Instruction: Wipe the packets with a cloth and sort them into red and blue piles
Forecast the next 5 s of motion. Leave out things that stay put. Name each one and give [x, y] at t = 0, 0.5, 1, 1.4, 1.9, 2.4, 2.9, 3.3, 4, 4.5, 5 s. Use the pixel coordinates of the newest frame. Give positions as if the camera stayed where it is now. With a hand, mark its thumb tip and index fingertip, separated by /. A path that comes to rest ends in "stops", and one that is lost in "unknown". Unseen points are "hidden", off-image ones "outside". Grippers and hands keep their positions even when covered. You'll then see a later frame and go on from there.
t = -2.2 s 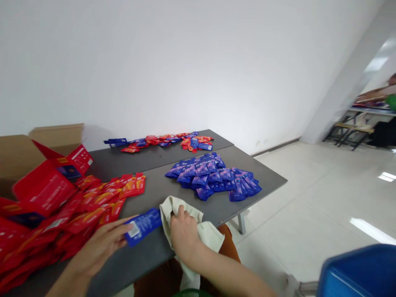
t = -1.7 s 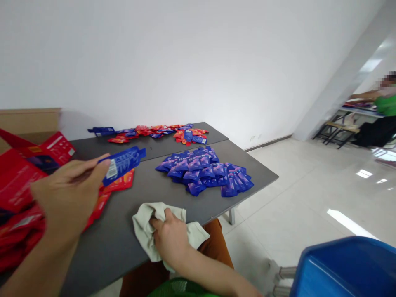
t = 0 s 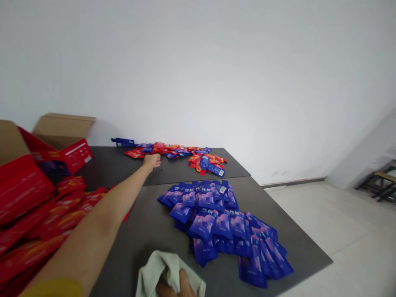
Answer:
pale green cloth: hidden hidden [163, 270] [169, 295] outside outside outside outside outside outside outside
blue packet: hidden [175, 154] [178, 172] [153, 174] [166, 174] [153, 201] [123, 264] [124, 267] hidden hidden [121, 259]
left hand: [165, 157]/[162, 158] [176, 161]/[171, 154] [176, 177]/[173, 173] [170, 175]/[168, 173] [164, 163]/[154, 165] [160, 170]/[160, 166] [91, 282]/[124, 254] outside unknown

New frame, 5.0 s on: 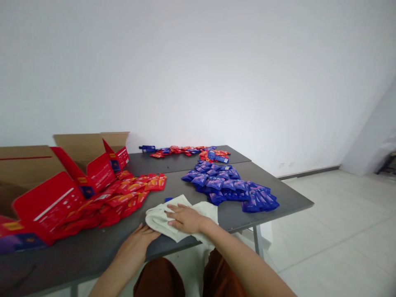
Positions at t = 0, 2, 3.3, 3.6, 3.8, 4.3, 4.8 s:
pale green cloth: [179, 219] [188, 221] [171, 214] [175, 209] [180, 206] [189, 225] [194, 225]
blue packet: [168, 200] [166, 205] [157, 226] [155, 230] [138, 225] [181, 161] hidden
right hand: [169, 223]/[163, 214] [172, 216]/[164, 214] [150, 236]/[149, 213] [154, 219]/[152, 204] [159, 221]/[158, 206] [181, 227]/[186, 226] [196, 226]/[196, 225]

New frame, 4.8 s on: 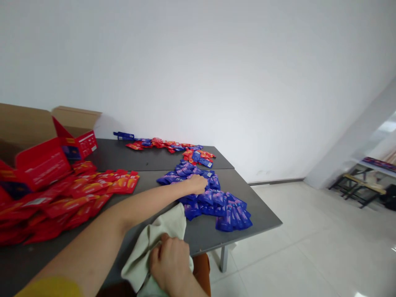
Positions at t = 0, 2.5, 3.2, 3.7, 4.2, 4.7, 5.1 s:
pale green cloth: [158, 246] [153, 243] [154, 237] [143, 241] [144, 236] [141, 248] [138, 239]
red packet: hidden [131, 164] [127, 227] [123, 209] [123, 245] [121, 249] [120, 253]
left hand: [202, 187]/[201, 186] [124, 158]/[128, 153] [115, 219]/[122, 209] [96, 261]/[112, 233] [103, 262]/[105, 240] [108, 261]/[111, 236] [105, 260]/[114, 237]
right hand: [159, 248]/[160, 245] [145, 232]/[156, 223] [150, 214]/[152, 213] [122, 238]/[133, 224] [115, 233]/[129, 224] [112, 266]/[119, 248] [109, 243]/[111, 222]

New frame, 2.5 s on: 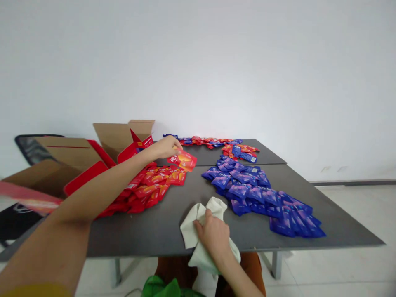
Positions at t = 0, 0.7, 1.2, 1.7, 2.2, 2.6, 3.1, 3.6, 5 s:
pale green cloth: [207, 231] [209, 226] [199, 227] [199, 223] [199, 233] [196, 225] [193, 229] [199, 236] [169, 231]
red packet: [183, 160] [185, 213] [180, 197] [184, 227] [184, 230] [183, 233] [182, 234] [178, 207] [195, 217]
left hand: [178, 155]/[180, 151] [176, 205]/[180, 198] [168, 235]/[175, 216] [173, 237]/[172, 220] [175, 237]/[175, 218] [174, 236]/[177, 219] [175, 236]/[179, 223] [178, 237]/[175, 216] unknown
right hand: [200, 220]/[208, 213] [203, 205]/[204, 204] [184, 221]/[189, 211] [178, 216]/[186, 211] [180, 241]/[182, 229] [175, 223]/[174, 207] [175, 222]/[169, 209] [184, 245]/[179, 223] [164, 213]/[162, 197]

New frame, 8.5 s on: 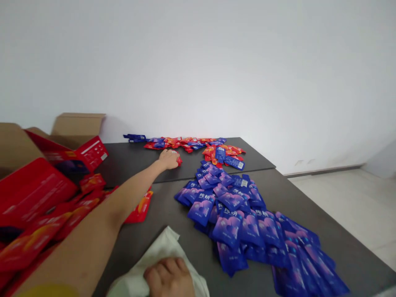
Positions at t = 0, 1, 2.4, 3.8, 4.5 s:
pale green cloth: [160, 266] outside outside outside outside
red packet: [178, 161] [164, 174] stops
red packet: hidden [141, 155] [135, 262] outside hidden
left hand: [175, 164]/[177, 161] [133, 158]/[132, 152] outside/[122, 286] outside outside
right hand: [144, 290]/[139, 283] [156, 290]/[155, 250] outside/[109, 283] outside/[101, 296] outside

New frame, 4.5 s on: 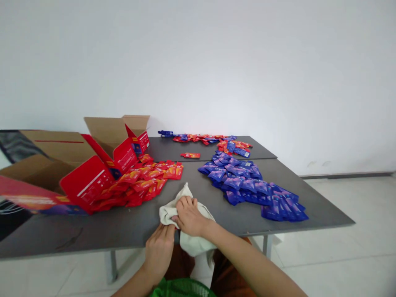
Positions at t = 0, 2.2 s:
pale green cloth: [189, 221] [202, 229]
right hand: [172, 219]/[177, 210] [196, 208]/[196, 204]

